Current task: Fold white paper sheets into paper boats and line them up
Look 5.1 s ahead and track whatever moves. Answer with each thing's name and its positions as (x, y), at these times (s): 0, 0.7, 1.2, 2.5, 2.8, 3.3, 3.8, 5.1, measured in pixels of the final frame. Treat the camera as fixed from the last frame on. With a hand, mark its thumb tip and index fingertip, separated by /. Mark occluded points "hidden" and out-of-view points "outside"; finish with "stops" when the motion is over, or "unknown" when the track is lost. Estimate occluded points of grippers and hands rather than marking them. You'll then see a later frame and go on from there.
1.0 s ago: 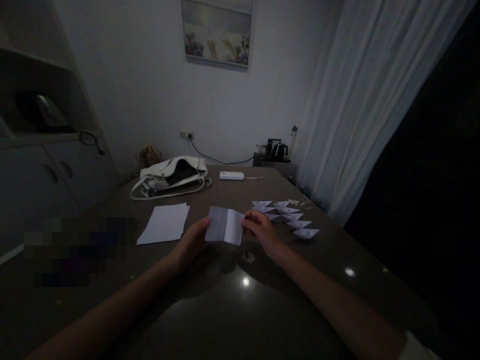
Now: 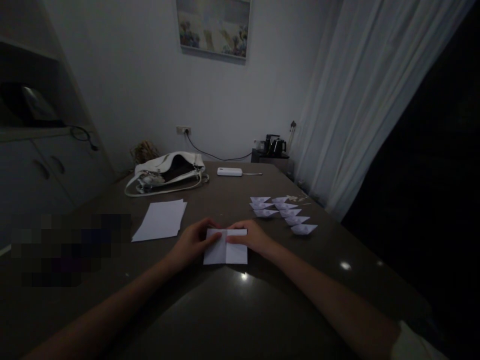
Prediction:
folded white paper sheet: (226, 247) (230, 252) (232, 254) stops
left hand: (222, 234)/(220, 230) (223, 249)/(220, 240) (223, 251)/(232, 246) (226, 255)/(235, 256) (226, 255)/(235, 256) (226, 255)/(235, 258) (226, 255)/(234, 258) (227, 248)/(233, 253)
right hand: (226, 240)/(225, 234) (230, 251)/(231, 239) (234, 250)/(232, 240) (236, 248)/(230, 242) (235, 248)/(230, 241) (235, 247)/(231, 241) (235, 247)/(230, 241) (230, 253)/(230, 244)

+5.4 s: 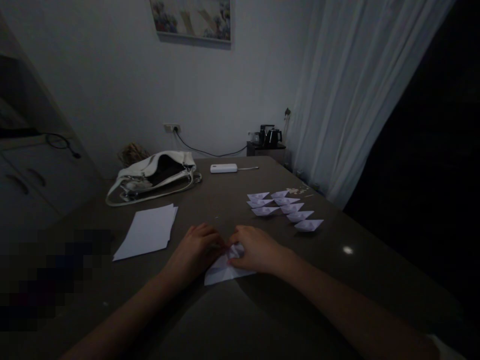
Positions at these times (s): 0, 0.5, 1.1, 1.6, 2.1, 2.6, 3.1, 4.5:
left hand: (223, 250)/(224, 249) (215, 255)/(215, 256) (201, 269)/(202, 268) (219, 252)/(215, 252) (226, 238)/(227, 239) (212, 256)/(206, 259) (219, 253)/(229, 248) (217, 266)/(231, 260)
right hand: (231, 264)/(228, 250) (231, 264)/(229, 250) (231, 264)/(228, 249) (230, 264)/(229, 247) (230, 263)/(228, 238) (231, 265)/(231, 241) (231, 264)/(230, 243) (235, 246)/(236, 241)

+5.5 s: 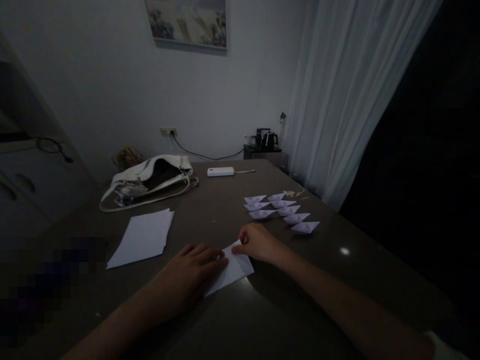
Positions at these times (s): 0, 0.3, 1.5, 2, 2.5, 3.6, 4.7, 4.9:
right hand: (235, 251)/(240, 245) (229, 250)/(231, 250) (234, 266)/(230, 269) (234, 268)/(230, 270) (229, 257)/(224, 251) (228, 248)/(227, 247) (230, 257)/(226, 254) (230, 258)/(227, 254)

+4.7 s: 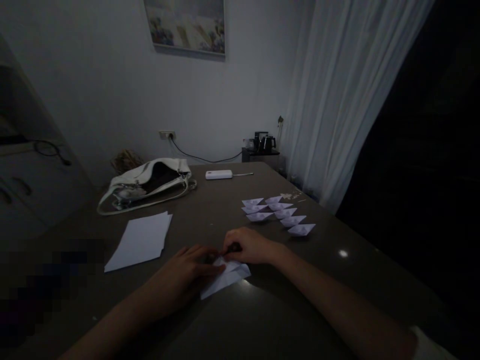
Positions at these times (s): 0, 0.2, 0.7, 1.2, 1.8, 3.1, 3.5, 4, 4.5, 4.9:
left hand: (207, 275)/(228, 270) (207, 275)/(228, 270) (208, 275)/(229, 270) (207, 275)/(229, 270) (209, 274)/(228, 270) (209, 274)/(228, 270) (206, 277)/(230, 271) (213, 277)/(221, 271) (213, 275)/(219, 276) (213, 276)/(221, 276)
right hand: (226, 260)/(222, 257) (227, 260)/(223, 257) (225, 252)/(221, 252) (225, 251)/(223, 253) (225, 256)/(229, 253) (247, 267)/(248, 260) (228, 271)/(225, 268) (230, 273)/(225, 273) (229, 276)/(227, 274) (229, 277)/(226, 259)

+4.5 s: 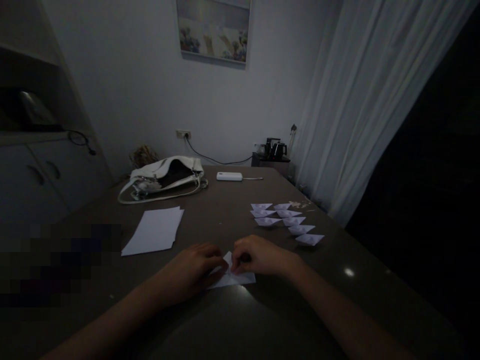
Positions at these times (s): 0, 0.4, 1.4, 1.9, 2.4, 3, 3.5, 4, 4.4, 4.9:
left hand: (221, 271)/(226, 273) (221, 273)/(228, 274) (222, 283)/(223, 278) (222, 278)/(224, 277) (220, 277)/(223, 278) (194, 242)/(203, 239) (89, 224)/(96, 217) (97, 215)/(103, 212) (147, 217)/(149, 218) (225, 271)/(225, 277)
right hand: (235, 275)/(233, 273) (235, 276)/(233, 258) (236, 290)/(233, 267) (235, 284)/(233, 268) (235, 277)/(233, 267) (236, 274)/(232, 268) stops

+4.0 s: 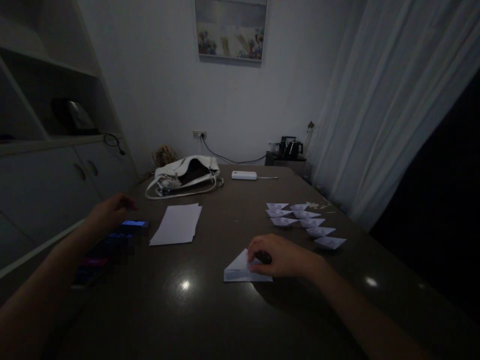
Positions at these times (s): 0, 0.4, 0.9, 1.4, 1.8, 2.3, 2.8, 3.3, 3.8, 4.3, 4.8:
left hand: (129, 207)/(134, 205) (172, 211)/(172, 212) (242, 267)/(243, 272) (239, 261)/(239, 267) (239, 262)/(240, 266) (238, 263)/(241, 266) (239, 264)/(241, 266) (234, 265)/(245, 269) (237, 266)/(249, 270) (239, 268)/(249, 274) (240, 269)/(249, 274)
right hand: (253, 270)/(249, 264) (253, 271)/(249, 264) (253, 268)/(249, 264) (252, 266)/(251, 263) (252, 262)/(250, 261) (251, 266)/(250, 262) (252, 266)/(251, 262) (252, 267)/(252, 262) (253, 266)/(248, 263) (261, 272)/(259, 262) (254, 267)/(259, 259)

